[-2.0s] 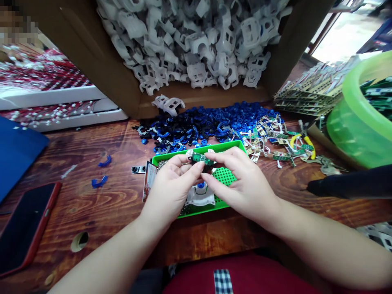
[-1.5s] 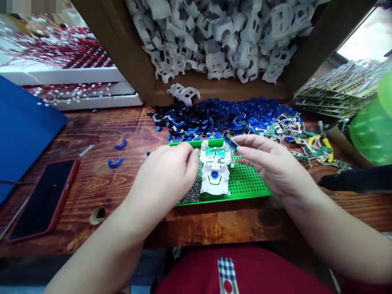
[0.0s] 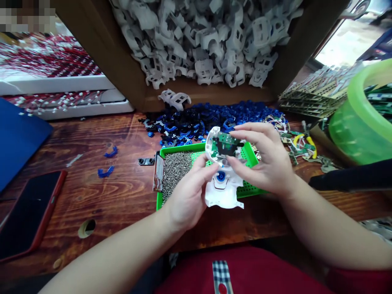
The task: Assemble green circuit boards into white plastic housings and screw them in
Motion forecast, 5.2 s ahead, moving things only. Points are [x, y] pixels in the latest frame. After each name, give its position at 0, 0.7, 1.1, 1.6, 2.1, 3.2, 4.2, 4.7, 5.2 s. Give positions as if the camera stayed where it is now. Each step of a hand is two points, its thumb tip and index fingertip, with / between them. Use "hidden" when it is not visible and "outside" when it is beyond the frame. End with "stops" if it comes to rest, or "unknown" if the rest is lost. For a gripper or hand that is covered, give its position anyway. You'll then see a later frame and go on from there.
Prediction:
small green circuit board with black backing: [228, 145] [221, 172] [211, 168] [212, 163] [213, 164] [194, 154] [203, 162] [205, 162] [207, 164]
white plastic housing with green board: [222, 169] [214, 160] [212, 156] [210, 152] [213, 152] [189, 148] [198, 156] [202, 154] [204, 157]
dark blue electric screwdriver: [361, 178] [361, 178] [361, 178] [361, 178] [361, 178] hidden [296, 72] [295, 70] [301, 82]
left hand: [220, 161]/[225, 149] [218, 160]/[218, 140] [224, 171]/[217, 144] [220, 166]/[212, 140] [222, 166]/[219, 147] [207, 156]/[206, 144] [218, 165]/[216, 157] [220, 165]/[220, 158] [221, 168]/[221, 158]
right hand: [233, 159]/[234, 136] [230, 183]/[218, 164] [232, 183]/[218, 166] [236, 155]/[233, 153] [226, 164]/[227, 162] unknown

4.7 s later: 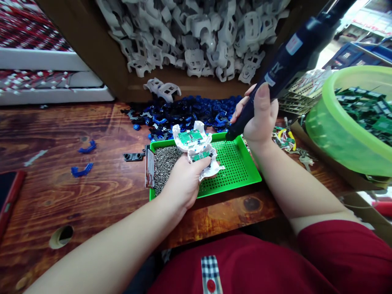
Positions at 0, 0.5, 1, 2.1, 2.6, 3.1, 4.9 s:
dark blue electric screwdriver: [285, 67] [291, 78] [299, 93] [283, 67] [280, 71] [310, 88] hidden

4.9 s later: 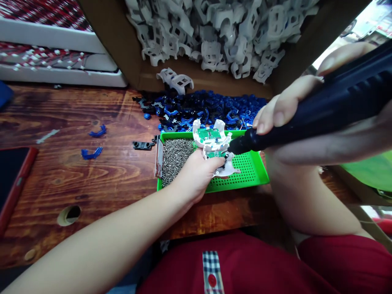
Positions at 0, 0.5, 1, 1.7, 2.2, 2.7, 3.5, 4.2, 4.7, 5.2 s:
small green circuit board with black backing: [216, 155] [215, 157] [215, 154] [212, 153] [214, 154] [220, 161] [222, 162] [219, 156] [214, 150] [213, 154]
white plastic housing with green board: [213, 147] [213, 148] [213, 147] [209, 145] [212, 147] [220, 153] [222, 153] [220, 148] [213, 143] [212, 145]
dark blue electric screwdriver: hidden hidden hidden [312, 67] [325, 66] [343, 80] [350, 65] [389, 39] [317, 60] [299, 79]
left hand: [230, 161]/[233, 148] [230, 161]/[229, 150] [229, 160]/[230, 151] [226, 157]/[226, 145] [230, 160]/[228, 147] [235, 169]/[234, 152] [239, 169]/[230, 150] [242, 158]/[225, 141] [235, 153]/[219, 138] [227, 156]/[221, 139]

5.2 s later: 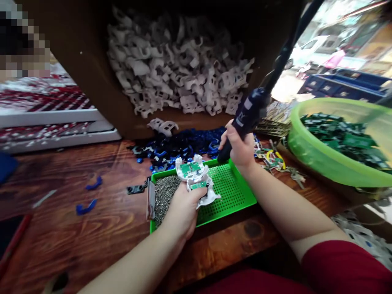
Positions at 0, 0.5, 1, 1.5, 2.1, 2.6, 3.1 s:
small green circuit board with black backing: [199, 186] [198, 186] [206, 191] [215, 200] [217, 200] [205, 190] [198, 186]
white plastic housing with green board: [197, 179] [196, 179] [205, 184] [216, 191] [218, 192] [203, 182] [195, 181]
dark blue electric screwdriver: [243, 123] [240, 121] [275, 116] [263, 129] [262, 138] [270, 128] [241, 118]
left hand: [210, 186]/[205, 171] [210, 188]/[207, 173] [220, 196]/[216, 181] [228, 208]/[227, 194] [229, 207]/[225, 187] [216, 193]/[209, 176] [210, 187]/[203, 173]
right hand: [227, 127]/[228, 127] [224, 131]/[225, 132] [266, 113]/[253, 117] [266, 117]/[244, 124] [261, 124]/[246, 133] [273, 113]/[251, 120] [226, 130]/[223, 132]

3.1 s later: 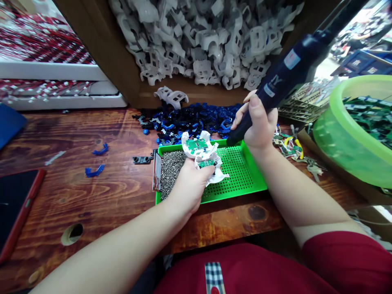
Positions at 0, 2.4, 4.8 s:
small green circuit board with black backing: [207, 164] [203, 162] [219, 171]
white plastic housing with green board: [204, 158] [198, 153] [219, 160]
dark blue electric screwdriver: [279, 83] [296, 111] hidden
left hand: [220, 166]/[214, 151] [215, 163]/[205, 148] [232, 186]/[234, 163]
right hand: [254, 99]/[247, 103] [317, 84]/[283, 94] unknown

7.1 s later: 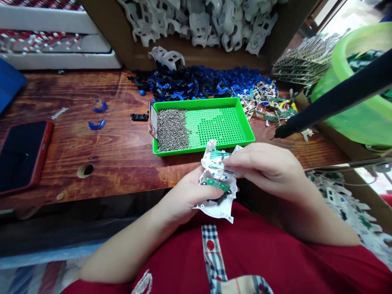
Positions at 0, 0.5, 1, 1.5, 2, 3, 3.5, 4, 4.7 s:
small green circuit board with black backing: [217, 185] [213, 185] [210, 182] [210, 181] [210, 179] [211, 181] [214, 187] [214, 186] [221, 193]
white plastic housing with green board: [217, 177] [214, 178] [211, 171] [207, 169] [208, 167] [208, 170] [212, 177] [211, 176] [218, 180]
left hand: [229, 194]/[232, 174] [225, 196]/[228, 179] [218, 183]/[213, 156] [214, 183]/[207, 158] [217, 183]/[210, 152] [217, 186]/[213, 156] [221, 191]/[217, 163] [220, 189]/[215, 162] [222, 198]/[219, 168]
right hand: [235, 170]/[226, 167] [230, 169]/[219, 160] [239, 174]/[235, 157] [234, 180]/[225, 175] [229, 203]/[214, 203] [226, 199]/[219, 193] [229, 179]/[218, 169] [231, 184]/[218, 178] [228, 179]/[223, 178]

